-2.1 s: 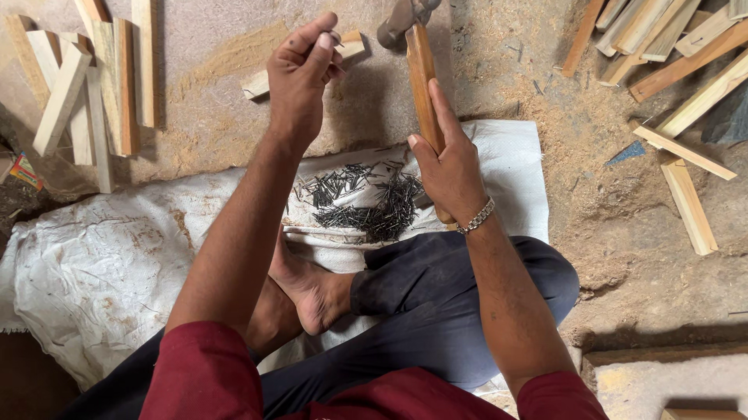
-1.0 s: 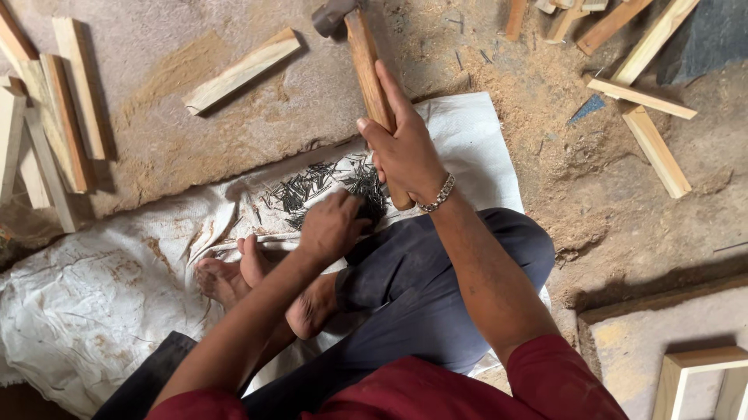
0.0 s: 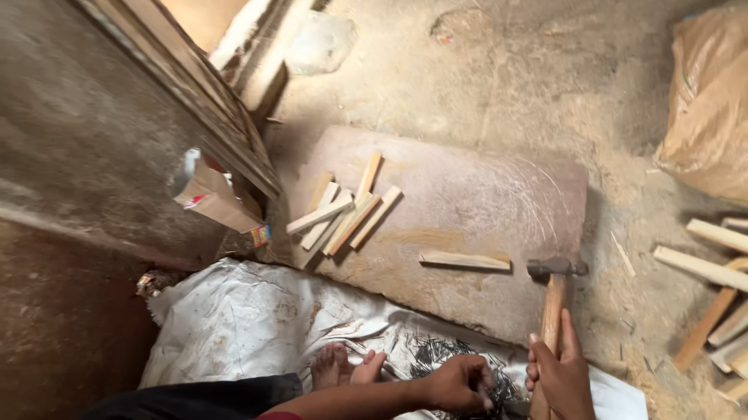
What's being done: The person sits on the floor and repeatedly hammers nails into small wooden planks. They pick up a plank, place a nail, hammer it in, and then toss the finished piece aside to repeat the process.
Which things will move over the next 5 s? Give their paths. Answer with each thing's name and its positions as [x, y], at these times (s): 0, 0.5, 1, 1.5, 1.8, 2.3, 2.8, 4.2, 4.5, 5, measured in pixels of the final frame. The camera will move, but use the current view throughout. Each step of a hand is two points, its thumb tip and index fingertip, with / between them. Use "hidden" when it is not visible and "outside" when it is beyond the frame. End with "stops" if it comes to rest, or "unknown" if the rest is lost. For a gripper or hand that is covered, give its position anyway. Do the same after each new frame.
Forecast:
wooden-handled ball-peen hammer: [553, 315] [554, 309] [551, 331] [554, 327] [554, 327] [542, 293] [550, 288] [531, 346] [521, 363] [536, 336]
pale wooden plank: [465, 261] [465, 261] [465, 261] [462, 269] [462, 268] [458, 266] [456, 265] [489, 244] hidden hidden
left hand: [489, 409]/[487, 393] [493, 362]/[497, 358] [494, 278]/[497, 275] [502, 264]/[503, 261] [503, 266]/[504, 263] [504, 270]/[497, 234] [499, 267]/[488, 225] [487, 258]/[479, 224] [688, 357]/[715, 353] [690, 298]/[698, 280]
right hand: [531, 337]/[562, 311] [530, 330]/[563, 309] [533, 348]/[566, 323] [534, 350]/[567, 326] [533, 349]/[567, 325] [521, 338]/[549, 307] [526, 339]/[556, 314] [510, 358]/[539, 339] [510, 367]/[534, 348] [526, 335]/[547, 316]

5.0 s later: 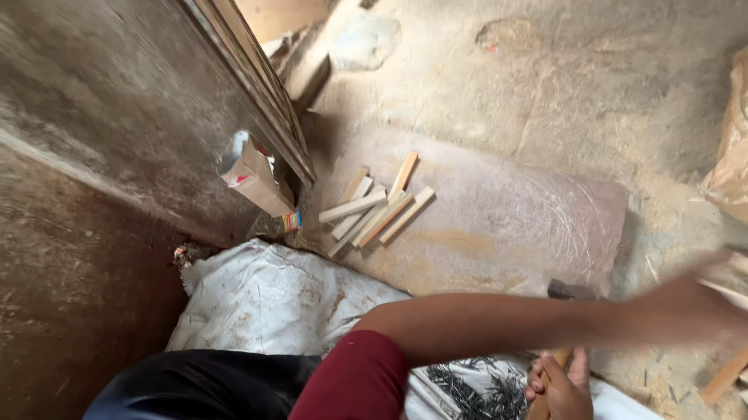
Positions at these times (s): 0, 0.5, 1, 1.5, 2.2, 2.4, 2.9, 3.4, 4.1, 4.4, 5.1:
wooden-handled ball-peen hammer: [557, 356] [575, 344] [570, 356] [569, 357] [570, 358] [570, 356] [563, 357] [564, 354] [552, 354] [554, 348] [562, 355]
pale wooden plank: [407, 215] [407, 215] [413, 213] [473, 256] [492, 276] [493, 270] [484, 271] stops
right hand: [547, 353]/[570, 336] [561, 367]/[585, 345] [556, 365]/[584, 343] [554, 368]/[588, 349] [555, 367]/[586, 348] [554, 367]/[586, 348] [548, 366]/[579, 347] [546, 367]/[578, 349] [530, 365]/[562, 350] [533, 366]/[566, 349] [544, 370]/[577, 350]

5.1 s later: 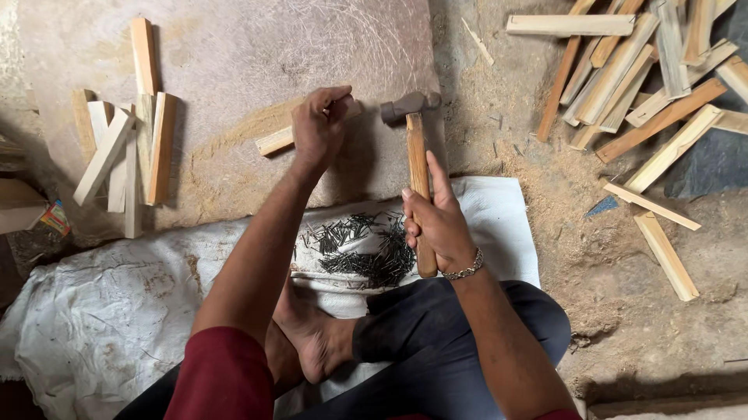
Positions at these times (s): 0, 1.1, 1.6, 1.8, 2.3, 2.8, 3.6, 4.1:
wooden-handled ball-peen hammer: [417, 169] [387, 123] [373, 124] [378, 113] [388, 133] [421, 168] stops
pale wooden plank: [306, 129] [294, 129] [293, 128] [292, 129] [296, 129] [325, 111] [311, 130] [317, 132]
left hand: [345, 101]/[349, 93] [356, 106]/[324, 62] [357, 105]/[319, 61] [355, 106]/[314, 61] [342, 113]/[313, 66] [333, 75]/[328, 58] [315, 133]/[316, 122] [373, 231]/[371, 223]
right hand: [406, 195]/[429, 154] [385, 184]/[402, 134] [378, 177]/[386, 128] [383, 174]/[393, 127] [391, 187]/[401, 143] [409, 199]/[431, 156] stops

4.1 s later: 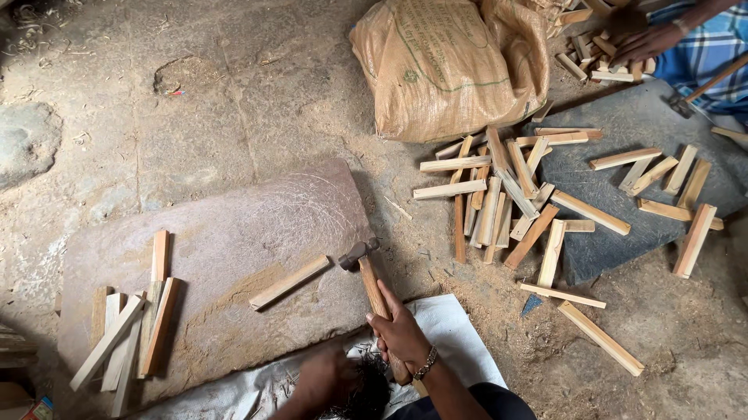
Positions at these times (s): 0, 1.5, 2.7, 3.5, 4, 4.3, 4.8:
wooden-handled ball-peen hammer: [376, 297] [377, 297] [372, 290] [355, 256] [366, 289] [372, 308] [379, 306]
pale wooden plank: [290, 282] [290, 282] [288, 284] [289, 281] [291, 282] [289, 279] [363, 242]
left hand: [350, 368]/[347, 361] [330, 311]/[331, 316] [323, 257]/[325, 254] [319, 261]/[291, 235] [316, 261]/[296, 234] [286, 289]/[277, 261] [411, 237]/[383, 202]
right hand: [369, 318]/[382, 282] [371, 321]/[383, 283] [367, 318]/[379, 282] [357, 303]/[358, 275] [364, 321]/[373, 281] [364, 329]/[381, 298] [368, 316]/[384, 285]

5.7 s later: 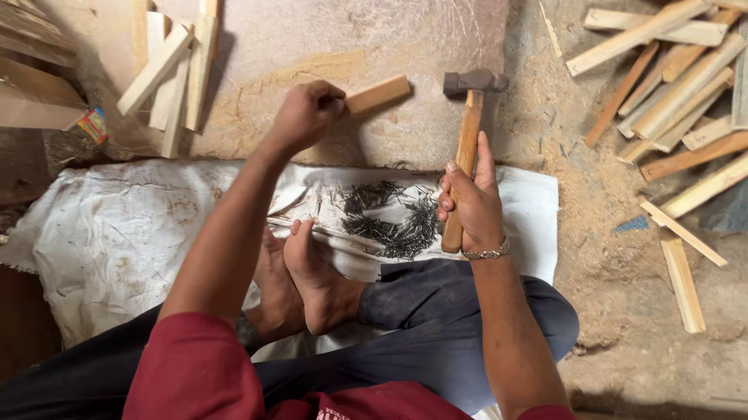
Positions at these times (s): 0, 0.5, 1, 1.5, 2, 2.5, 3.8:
wooden-handled ball-peen hammer: [466, 146] [465, 145] [450, 151] [446, 149] [446, 146] [462, 153] [443, 109]
orange-brown wooden plank: [360, 100] [358, 102] [358, 102] [358, 102] [358, 102] [358, 102] [345, 97]
left hand: [340, 105]/[342, 103] [404, 220]/[403, 205] [392, 236]/[388, 232] [382, 224]/[380, 220] [378, 223]/[377, 215] [394, 103]/[390, 107] [406, 87]/[387, 42]
right hand: [451, 166]/[482, 133] [448, 168]/[479, 134] [433, 173]/[461, 141] [425, 173]/[453, 141] [425, 175]/[455, 142] [446, 171]/[476, 137] [428, 168]/[452, 123]

